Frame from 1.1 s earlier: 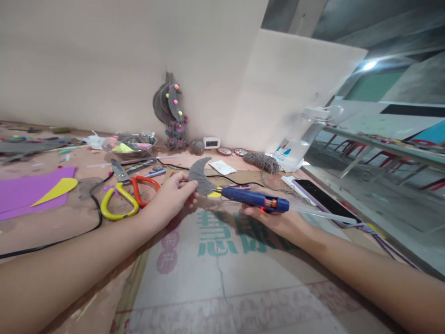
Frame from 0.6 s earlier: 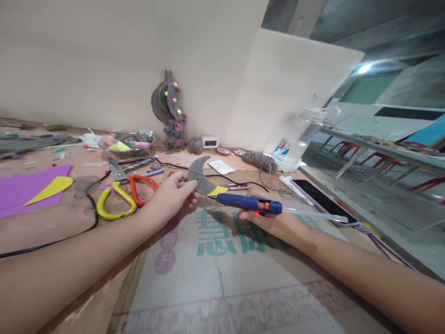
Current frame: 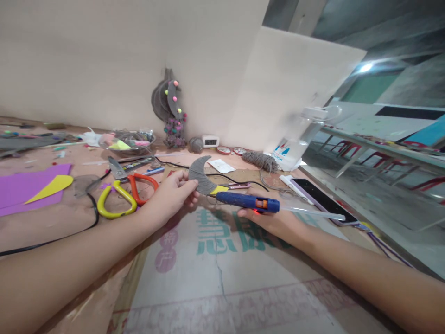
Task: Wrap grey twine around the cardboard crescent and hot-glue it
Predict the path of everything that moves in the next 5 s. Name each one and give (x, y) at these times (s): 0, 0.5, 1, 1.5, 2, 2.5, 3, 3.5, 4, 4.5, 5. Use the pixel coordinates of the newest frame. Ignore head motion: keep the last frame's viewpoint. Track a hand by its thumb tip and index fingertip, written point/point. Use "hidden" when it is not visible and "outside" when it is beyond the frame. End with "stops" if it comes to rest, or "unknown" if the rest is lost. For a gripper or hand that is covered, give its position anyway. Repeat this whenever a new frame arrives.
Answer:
blue hot glue gun: (249, 201) (249, 201) (250, 200) (252, 198) (253, 195) (254, 193) (253, 192) (270, 170) (268, 165) (240, 148) (237, 153)
twine-wrapped crescent with yellow tip: (200, 177) (199, 177) (200, 178) (201, 178) (201, 176) (201, 177) (201, 178) (201, 177) (201, 177) (207, 185) (208, 180)
left hand: (199, 183)/(194, 185) (200, 183)/(194, 185) (200, 183)/(194, 185) (201, 182)/(194, 183) (202, 181)/(195, 184) (203, 182)/(194, 184) (202, 181)/(195, 184) (199, 179)/(192, 183) (199, 178)/(195, 183) (202, 181)/(204, 181) (204, 184)/(206, 181)
right hand: (238, 210)/(238, 205) (238, 210)/(243, 208) (238, 209)/(238, 202) (239, 205)/(236, 195) (242, 203)/(239, 193) (244, 201)/(242, 196) (245, 199)/(244, 196) (259, 175)/(264, 198) (260, 171)/(254, 178) (237, 156)/(239, 156) (241, 164)/(246, 163)

